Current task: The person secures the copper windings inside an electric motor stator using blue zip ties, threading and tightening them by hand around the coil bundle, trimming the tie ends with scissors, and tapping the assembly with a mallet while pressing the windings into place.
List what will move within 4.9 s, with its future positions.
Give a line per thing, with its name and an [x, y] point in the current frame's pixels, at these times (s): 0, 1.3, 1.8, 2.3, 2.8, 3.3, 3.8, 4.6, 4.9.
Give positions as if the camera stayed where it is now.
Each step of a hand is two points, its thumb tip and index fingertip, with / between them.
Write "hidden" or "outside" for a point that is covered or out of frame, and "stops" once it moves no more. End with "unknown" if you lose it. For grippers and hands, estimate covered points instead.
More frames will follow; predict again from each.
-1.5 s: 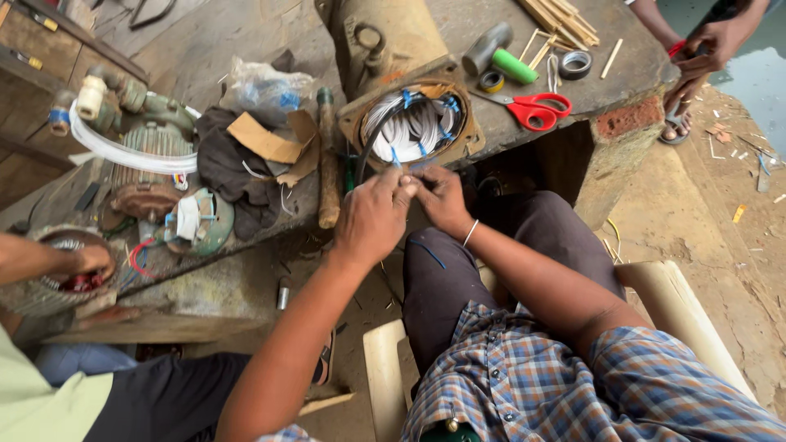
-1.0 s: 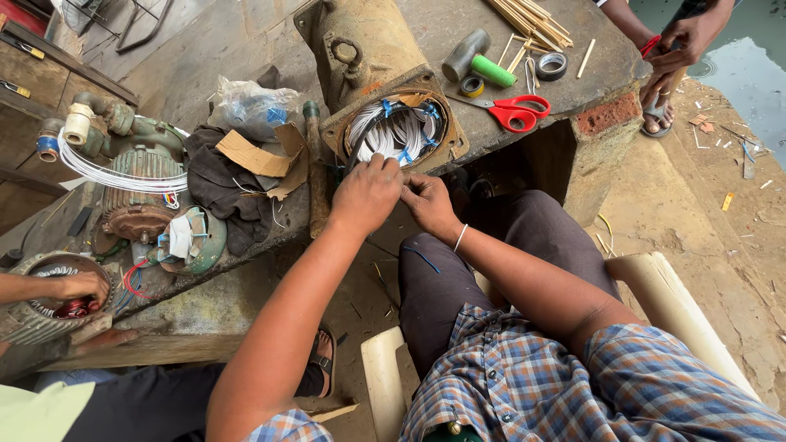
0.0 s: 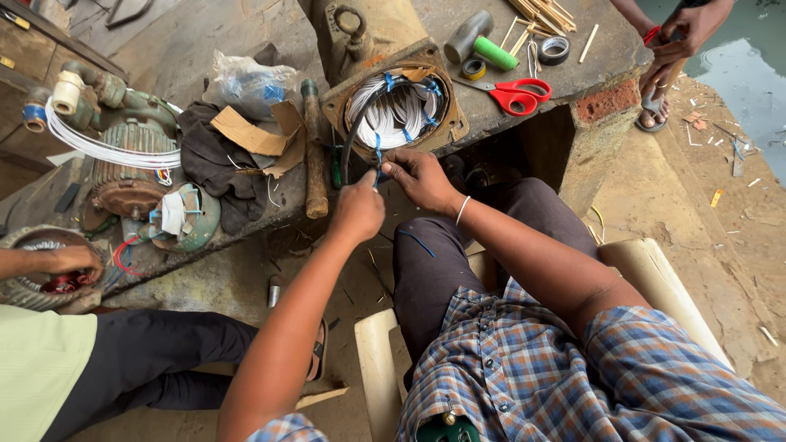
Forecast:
left hand: [376, 189]/[372, 170] [385, 180]/[386, 153] [380, 158]/[376, 157] [378, 158]/[379, 153] [358, 154]/[361, 156] [391, 105]/[395, 95] [524, 94]/[541, 87] [377, 173]/[379, 161] [372, 161]/[364, 150]
right hand: [385, 167]/[385, 164] [399, 168]/[396, 153] [395, 161]/[392, 155] [396, 161]/[390, 156] [403, 154]/[407, 145] [414, 164]/[423, 171] [400, 168]/[389, 151] [398, 168]/[407, 172] [408, 156]/[414, 174]

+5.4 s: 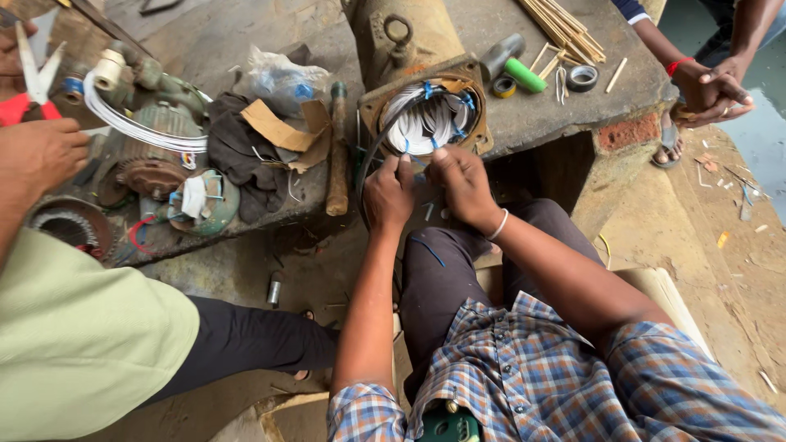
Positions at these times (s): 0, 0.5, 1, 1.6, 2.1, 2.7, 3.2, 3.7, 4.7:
long blue plastic tie: [414, 169] [412, 166] [407, 167] [429, 172] [438, 157] [451, 166] [422, 178] [440, 178] [440, 178]
left hand: [406, 157]/[402, 171] [405, 161]/[420, 160] [404, 174]/[416, 185] [394, 174]/[361, 163] [389, 154]/[354, 145] [399, 144]/[373, 144] [403, 191]/[394, 180] [374, 324]/[347, 304] [374, 323]/[360, 324]
right hand: [436, 154]/[434, 176] [431, 195]/[422, 193] [496, 231]/[499, 230] [498, 237]/[500, 233] [494, 232]/[500, 229] [504, 224]/[506, 219] [504, 236]/[504, 230] [447, 268]/[446, 264] [363, 315]/[354, 310]

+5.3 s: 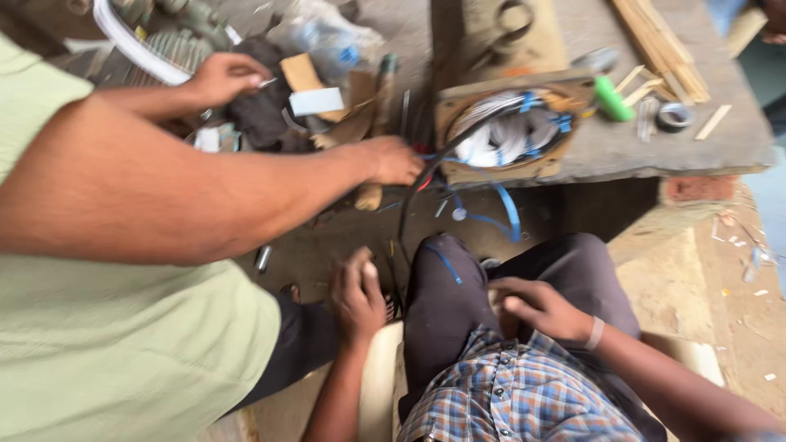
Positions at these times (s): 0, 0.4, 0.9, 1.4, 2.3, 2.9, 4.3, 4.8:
red-handled scissors: [424, 182] [424, 182] [399, 189] [347, 147] [543, 314] [580, 304] [575, 270] [557, 212]
long blue plastic tie: [506, 211] [506, 211] [506, 211] [506, 211] [506, 211] [506, 211] [468, 165] [470, 167]
left hand: [368, 267]/[365, 252] [386, 172]/[382, 163] [407, 159]/[400, 134] [342, 132]/[331, 146] [547, 294]/[548, 289] [594, 270]/[580, 268] [474, 167]/[454, 153] [468, 176]/[468, 177]
right hand: [505, 304]/[489, 287] [679, 395]/[719, 366] [661, 393]/[697, 384] [668, 384]/[715, 350] [553, 342]/[527, 321] [582, 314]/[581, 284] [584, 298]/[573, 282] [586, 236]/[569, 234]

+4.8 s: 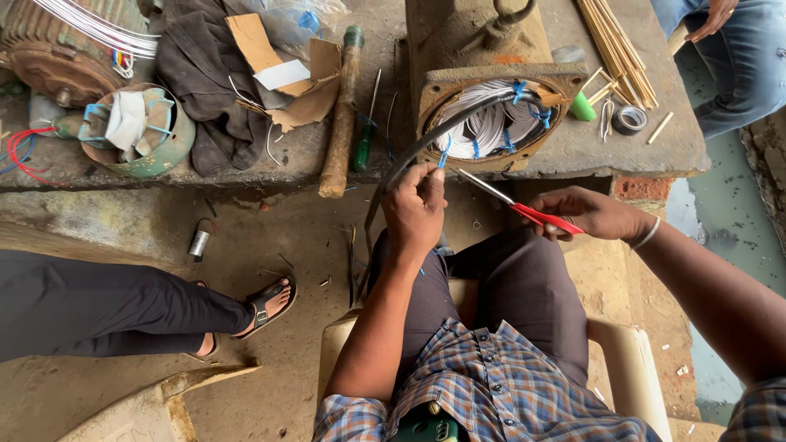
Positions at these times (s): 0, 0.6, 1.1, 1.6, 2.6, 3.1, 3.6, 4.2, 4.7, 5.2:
red-handled scissors: [522, 209] [483, 196] [585, 203] [575, 157] stops
black power cable: [403, 162] [403, 162] [403, 162] [403, 162] [366, 86] [381, 101] [380, 71] [378, 76] [390, 94] [387, 99]
short blue plastic tie: hidden [440, 225] [437, 240] [449, 253] [463, 210] [442, 157] [427, 157] [419, 156] hidden hidden
left hand: [440, 169]/[440, 170] [431, 174]/[435, 181] [447, 239]/[445, 220] [454, 258]/[461, 250] [396, 85]/[369, 67] [415, 116]/[389, 81] [413, 83]/[393, 75] [406, 88]/[387, 76] [425, 126]/[401, 81] [417, 120]/[390, 78]
right hand: [550, 234]/[532, 231] [508, 219]/[497, 218] [604, 230]/[605, 210] [519, 224]/[521, 202] [473, 227]/[465, 216] [461, 147]/[462, 133] [466, 127]/[461, 123] [448, 116]/[445, 122] [423, 115]/[427, 128] [430, 115]/[426, 118]

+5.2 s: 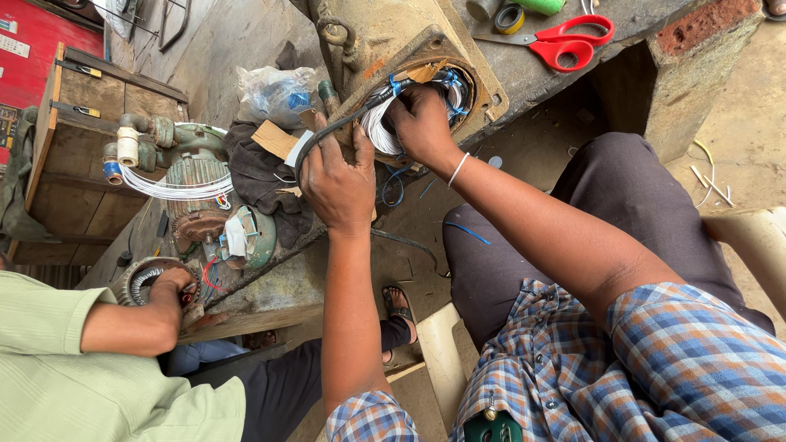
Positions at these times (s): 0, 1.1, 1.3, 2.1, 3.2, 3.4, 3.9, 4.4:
black power cable: [324, 130] [329, 131] [331, 133] [348, 152] stops
left hand: [359, 128]/[318, 114] [360, 133]/[329, 133] [359, 132]/[349, 135] [393, 175]/[393, 171] [383, 171]/[373, 156] [391, 171]/[380, 144] [382, 161]/[380, 131] [391, 173]/[394, 157]
right hand: [393, 103]/[394, 106] [382, 113]/[387, 114] [381, 113]/[378, 114] [399, 154]/[389, 138] [411, 119]/[411, 117] [401, 107]/[402, 102] [393, 102]/[396, 102] [391, 100]/[395, 102]

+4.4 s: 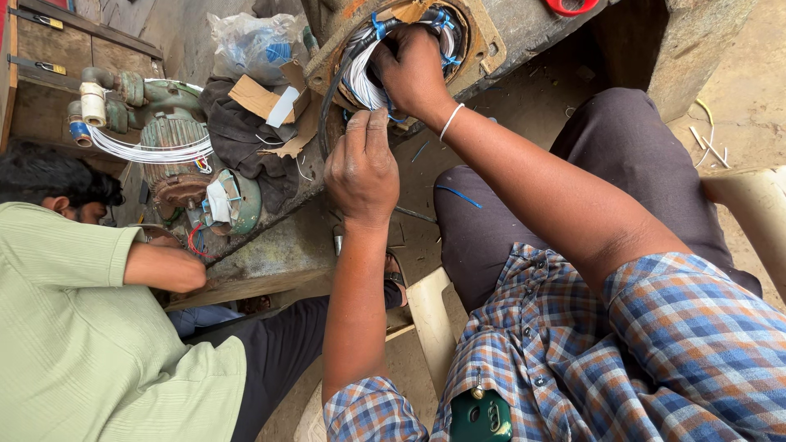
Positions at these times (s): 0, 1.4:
right hand: [376, 46]/[380, 49] [371, 56]/[373, 65]

